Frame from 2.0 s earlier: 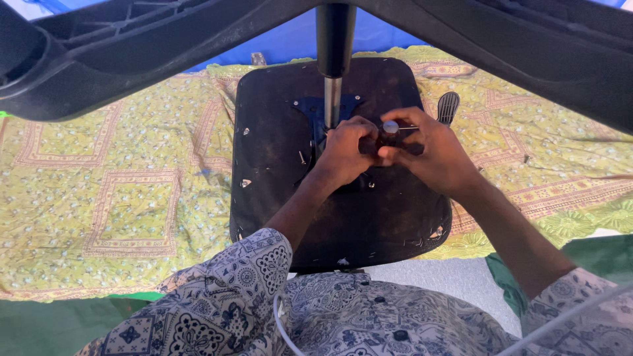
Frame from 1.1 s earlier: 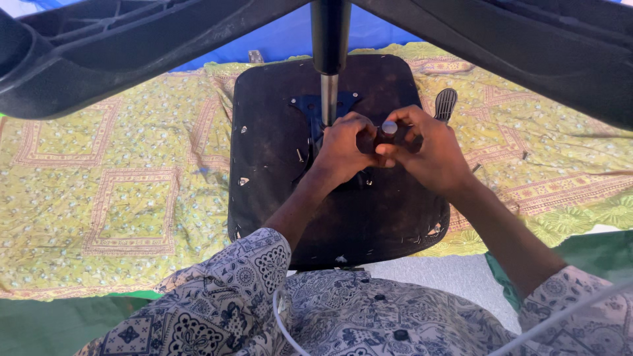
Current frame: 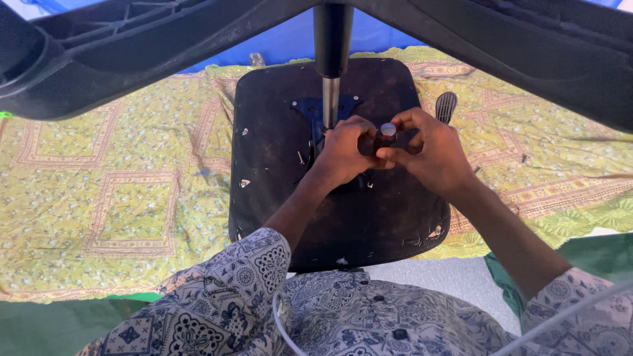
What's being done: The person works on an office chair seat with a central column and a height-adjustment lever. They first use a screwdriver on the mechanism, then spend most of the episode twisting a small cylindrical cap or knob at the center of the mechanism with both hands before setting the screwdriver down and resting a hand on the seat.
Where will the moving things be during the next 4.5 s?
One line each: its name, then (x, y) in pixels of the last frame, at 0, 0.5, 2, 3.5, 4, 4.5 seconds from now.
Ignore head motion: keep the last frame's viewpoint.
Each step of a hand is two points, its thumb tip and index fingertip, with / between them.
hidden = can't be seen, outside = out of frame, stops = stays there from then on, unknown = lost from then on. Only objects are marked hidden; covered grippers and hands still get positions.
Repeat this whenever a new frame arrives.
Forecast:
screwdriver with dark red handle: (384, 143) (383, 144) (382, 144) (409, 158) (414, 182) (424, 172)
left hand: (388, 167)/(375, 141) (387, 165)/(375, 146) (385, 168)/(376, 144) (310, 147)/(302, 138) (302, 166)/(298, 158) (301, 167)/(301, 154)
right hand: (384, 154)/(395, 128) (383, 151)/(383, 129) (370, 152)/(392, 135) (403, 161)/(417, 137) (419, 189)/(433, 171) (436, 163)/(448, 160)

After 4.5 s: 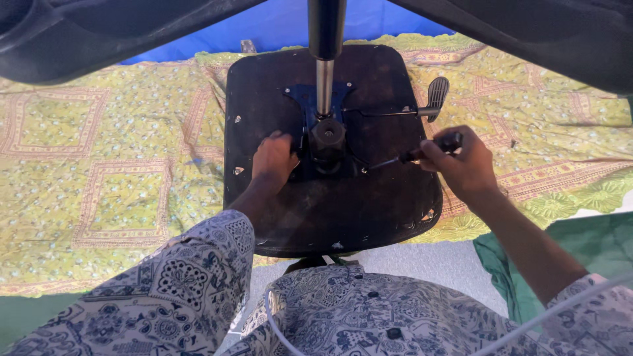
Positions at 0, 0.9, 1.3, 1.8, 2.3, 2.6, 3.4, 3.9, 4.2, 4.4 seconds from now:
screwdriver with dark red handle: (415, 155) (387, 158) (377, 170) (380, 172) (346, 169) (346, 154) (319, 149) (300, 132) stops
left hand: (294, 153)/(293, 140) (292, 148)/(296, 142) (292, 149)/(298, 132) (284, 140)/(284, 138) (279, 179)/(278, 176) (280, 174)/(282, 173) (287, 177)/(286, 165) stops
right hand: (427, 146)/(439, 142) (395, 172)/(394, 143) (391, 178)/(389, 159) (387, 181)/(388, 164) (349, 178)/(359, 157) (343, 164)/(351, 142) (317, 161)/(324, 137) (293, 144)/(303, 120) stops

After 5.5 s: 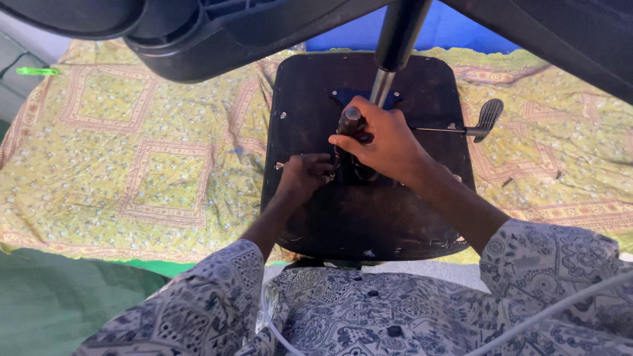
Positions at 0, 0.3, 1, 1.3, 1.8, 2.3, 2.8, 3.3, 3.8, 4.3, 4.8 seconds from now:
screwdriver with dark red handle: (344, 133) (342, 130) (330, 135) (329, 133) (333, 130) (337, 131) (346, 135) (338, 129) (332, 136) (335, 133) (338, 129)
left hand: (327, 177)/(331, 155) (340, 162)/(336, 148) (343, 158)/(334, 145) (339, 154)/(331, 146) (344, 155)/(327, 139) (332, 150)/(332, 135) (338, 155)/(340, 140) (340, 152)/(334, 140) (343, 159)/(327, 143) (347, 156)/(329, 139) (336, 150)/(334, 135)
right hand: (332, 140)/(348, 127) (322, 136)/(347, 120) (328, 144)/(321, 117) (327, 142)/(325, 115) (325, 141)/(325, 120) (338, 137)/(326, 119) (339, 144)/(326, 116) (332, 142)/(335, 120) (331, 146)/(333, 121) (336, 142)/(334, 119) (339, 137)/(332, 113)

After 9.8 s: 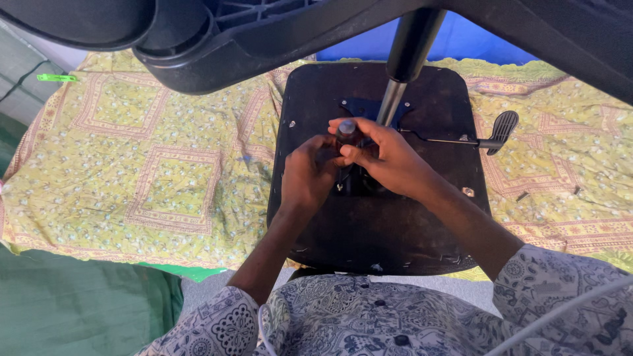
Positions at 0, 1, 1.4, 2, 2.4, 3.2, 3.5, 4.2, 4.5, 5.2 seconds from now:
right hand: (342, 152)/(334, 127) (336, 163)/(343, 134) (340, 159)/(343, 133) (341, 159)/(344, 136) (345, 162)/(335, 135) (340, 162)/(344, 135) (344, 155)/(336, 133) (346, 149)/(342, 130) (343, 158)/(350, 130) (344, 158)/(342, 129)

